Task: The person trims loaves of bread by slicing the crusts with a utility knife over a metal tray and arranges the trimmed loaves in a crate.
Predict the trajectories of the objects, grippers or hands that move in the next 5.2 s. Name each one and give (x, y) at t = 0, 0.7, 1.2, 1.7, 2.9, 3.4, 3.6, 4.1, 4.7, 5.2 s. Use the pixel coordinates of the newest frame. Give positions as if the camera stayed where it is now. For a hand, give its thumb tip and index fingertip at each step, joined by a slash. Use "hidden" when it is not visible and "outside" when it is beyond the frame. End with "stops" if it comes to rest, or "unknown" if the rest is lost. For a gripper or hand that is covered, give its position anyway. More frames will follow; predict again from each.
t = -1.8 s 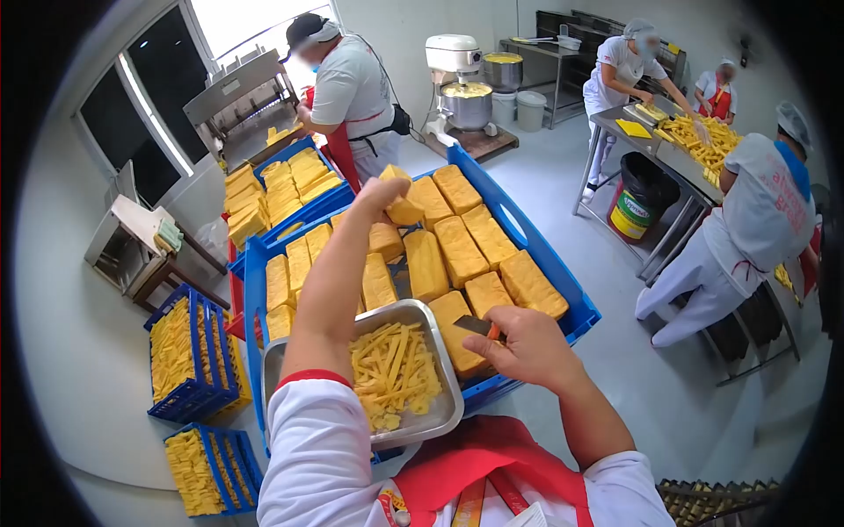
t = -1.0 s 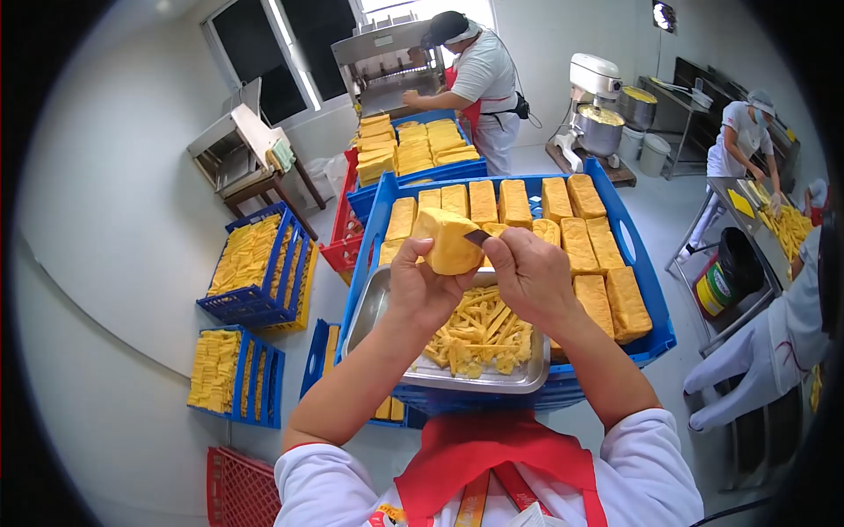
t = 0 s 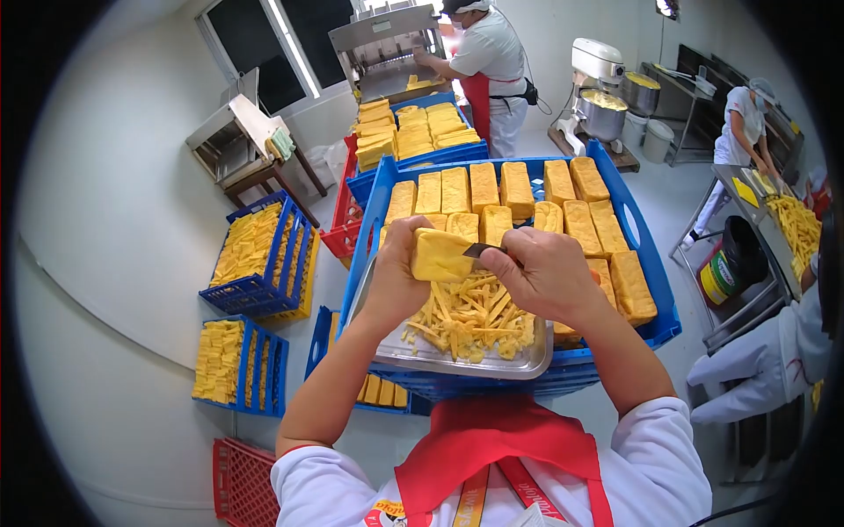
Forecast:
orange utility knife: (488, 252) (576, 266) (589, 266) (590, 262) (625, 271) (612, 264) (604, 250) (487, 252) (525, 254) (482, 243)
yellow bread loaf: (442, 254) (496, 217) (518, 239) (541, 158) (554, 188) stops
yellow bread loaf: (559, 182) (559, 182) (559, 182) (559, 182) (569, 180) (571, 152) (543, 192) (457, 261) (433, 237) (438, 240)
left hand: (441, 266)/(430, 228) (454, 214)/(512, 216) (511, 257)/(528, 208) (552, 165)/(520, 136) (556, 196)/(581, 187) (544, 179)/(578, 158) (524, 221)/(541, 167) (438, 292)/(445, 230) (438, 243)/(423, 205) (411, 209)/(423, 222)
right hand: (476, 270)/(514, 266) (576, 269)/(582, 286) (592, 263)/(599, 286) (594, 259)/(599, 283) (629, 267)/(632, 294) (616, 266)/(619, 291) (607, 253)/(612, 277) (493, 250)/(513, 265) (502, 263)/(535, 273) (489, 244)/(510, 253)

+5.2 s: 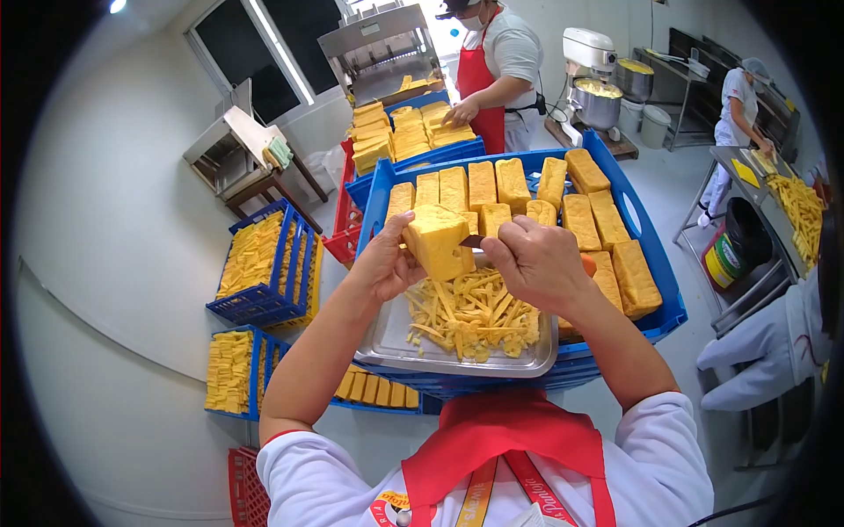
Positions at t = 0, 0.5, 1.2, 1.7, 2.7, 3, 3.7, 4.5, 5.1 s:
orange utility knife: (480, 242) (484, 226) (483, 210) (464, 238) (527, 276) (623, 281) (710, 274) (718, 273) (658, 275)
yellow bread loaf: (438, 241) (437, 223) (438, 257) (435, 239) (435, 176) (545, 145) (556, 143) (545, 162) (536, 177)
yellow bread loaf: (587, 173) (587, 173) (587, 173) (587, 173) (587, 173) (587, 173) (587, 173) (589, 183) (572, 183)
left hand: (408, 213)/(421, 224) (405, 212)/(434, 204) (420, 229)/(423, 206) (420, 208)/(424, 191) (407, 157)/(423, 162) (538, 118)/(535, 126) (569, 142)/(542, 133) (576, 193)/(595, 180) (550, 216)/(564, 157)
right hand: (487, 244)/(508, 251) (485, 229)/(495, 252) (494, 206)/(499, 227) (469, 239)/(471, 253) (503, 299)/(550, 289) (594, 292)/(628, 294) (697, 275)/(711, 286) (705, 274)/(715, 286) (656, 282)/(670, 293)

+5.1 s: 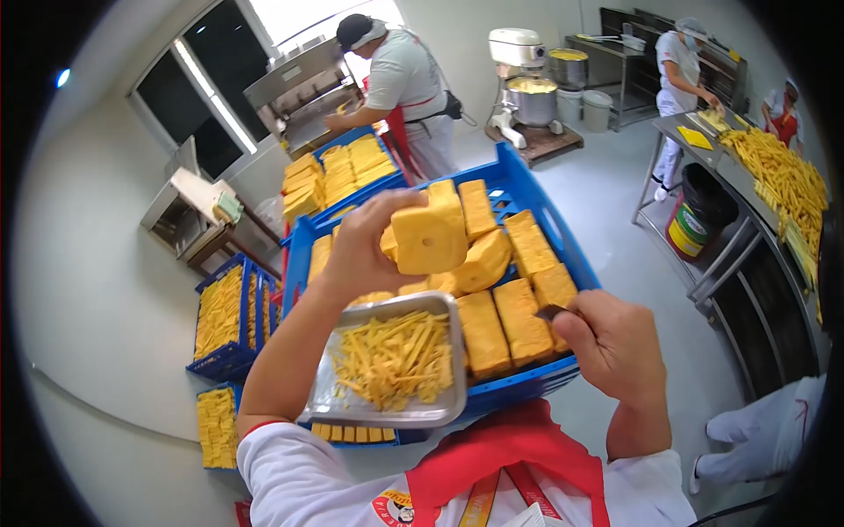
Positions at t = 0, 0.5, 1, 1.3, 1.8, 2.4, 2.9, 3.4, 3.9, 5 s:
orange utility knife: (554, 314) (334, 338) (336, 337) (338, 329) (341, 316) (360, 321) (398, 331) (612, 312) (606, 268) (327, 343)
yellow bread loaf: (427, 237) (324, 335) (322, 317) (296, 291) (333, 306) (337, 311) (329, 273) (494, 169) (501, 188) (501, 188)
yellow bread loaf: (483, 261) (483, 261) (483, 261) (483, 261) (483, 261) (483, 261) (483, 261) (483, 261) (482, 261) (318, 324)
left hand: (424, 269)/(424, 206) (322, 360)/(301, 316) (321, 334)/(299, 301) (278, 290)/(289, 268) (298, 286)/(330, 278) (308, 288)/(338, 282) (304, 255)/(318, 248) (506, 152)/(470, 129) (499, 268)/(470, 251) (298, 326)/(324, 307)
right hand: (546, 326)/(575, 328) (332, 340)/(363, 341) (328, 344)/(369, 351) (359, 338)/(399, 335) (341, 319)/(374, 317) (340, 334)/(381, 326) (384, 358)/(412, 326) (589, 306)/(611, 311) (610, 270)/(616, 284) (329, 347)/(358, 349)

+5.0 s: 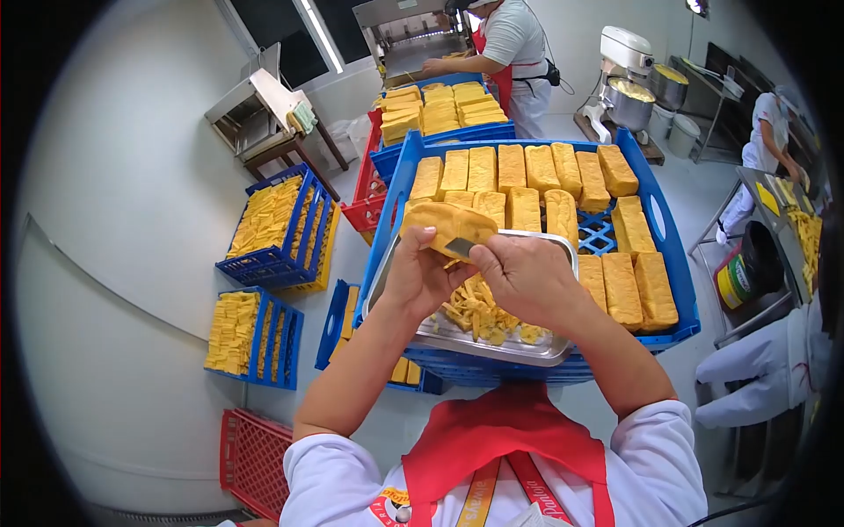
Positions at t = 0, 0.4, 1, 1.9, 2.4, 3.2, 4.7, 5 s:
orange utility knife: (468, 249) (488, 239) (489, 235) (503, 242) (491, 265) (487, 241) (658, 304) (658, 293)
yellow bread loaf: (450, 229) (454, 244) (436, 233) (438, 236) (441, 230) (457, 243) (603, 237) (601, 221)
left hand: (432, 224)/(455, 215) (422, 233)/(459, 229) (412, 231)/(440, 216) (421, 233)/(443, 220) (445, 239)/(447, 221) (466, 262)/(447, 216) (623, 219)/(589, 225) (603, 207)/(581, 191)
right hand: (477, 251)/(494, 265) (495, 242)/(510, 258) (492, 239)/(524, 264) (467, 279)/(516, 258) (459, 292)/(504, 274) (458, 286)/(505, 255) (642, 309)/(659, 311) (639, 307)/(656, 301)

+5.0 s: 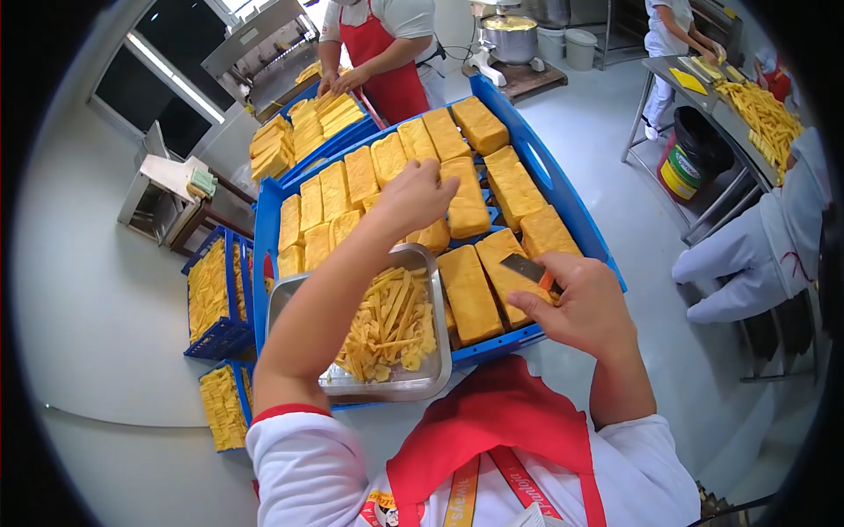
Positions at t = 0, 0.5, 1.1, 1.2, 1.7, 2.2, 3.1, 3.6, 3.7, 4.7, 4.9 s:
orange utility knife: (539, 275) (582, 259) (600, 258) (602, 256) (608, 257) (607, 261) (358, 207) (396, 206) (401, 201) (346, 185) (344, 184)
metal tray of crust trimmings: (363, 327) (363, 324) (337, 197) (339, 192) (343, 196) (343, 196) (315, 208) (340, 204) (351, 211) (355, 220) (355, 220)
yellow bread loaf: (514, 186) (514, 186) (514, 186) (514, 186) (515, 200) (507, 183) (280, 187) (306, 188) (319, 189) (327, 195) (330, 191)
left hand: (454, 185)/(430, 174) (342, 272)/(343, 264) (320, 161)/(318, 156) (334, 150)/(330, 137) (503, 212)/(539, 181) (490, 213)/(527, 182) (280, 185)/(262, 179) (312, 195)/(293, 178) (331, 209)/(305, 177) (341, 218)/(318, 176) (339, 215)/(315, 181)
right hand: (513, 303)/(541, 283) (547, 272)/(574, 267) (564, 260)/(575, 264) (566, 257)/(577, 264) (574, 261)/(581, 265) (572, 268)/(579, 268) (363, 230)/(373, 206) (398, 236)/(410, 216) (388, 222)/(415, 208) (327, 228)/(368, 187) (325, 210)/(370, 190)

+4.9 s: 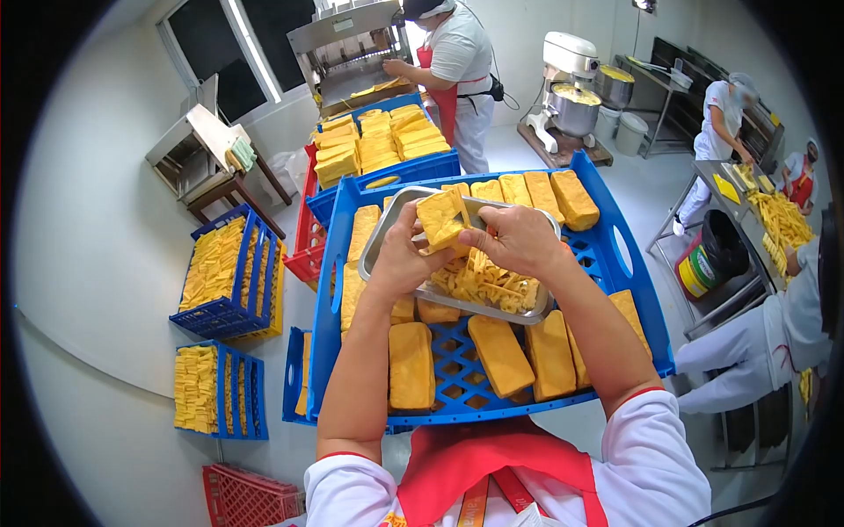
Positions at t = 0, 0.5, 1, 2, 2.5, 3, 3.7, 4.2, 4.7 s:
orange utility knife: (477, 221) (485, 216) (476, 218) (482, 211) (475, 238) (458, 218) (465, 202) (470, 195) (477, 195)
yellow bread loaf: (443, 220) (448, 217) (440, 220) (459, 229) (449, 229) (434, 224) (424, 218) (423, 234) (441, 242)
left hand: (459, 250)/(438, 206) (470, 239)/(429, 220) (465, 236)/(424, 217) (461, 250)/(448, 195) (451, 248)/(443, 195) (442, 232)/(410, 215) (439, 232)/(404, 207) (387, 202)/(423, 197) (407, 207)/(446, 205)
right hand: (457, 242)/(494, 235) (449, 249)/(493, 227) (447, 246)/(490, 232) (447, 270)/(497, 224) (444, 249)/(491, 249) (464, 218)/(482, 231) (470, 200)/(489, 236) (478, 199)/(483, 214) (479, 197)/(474, 211)

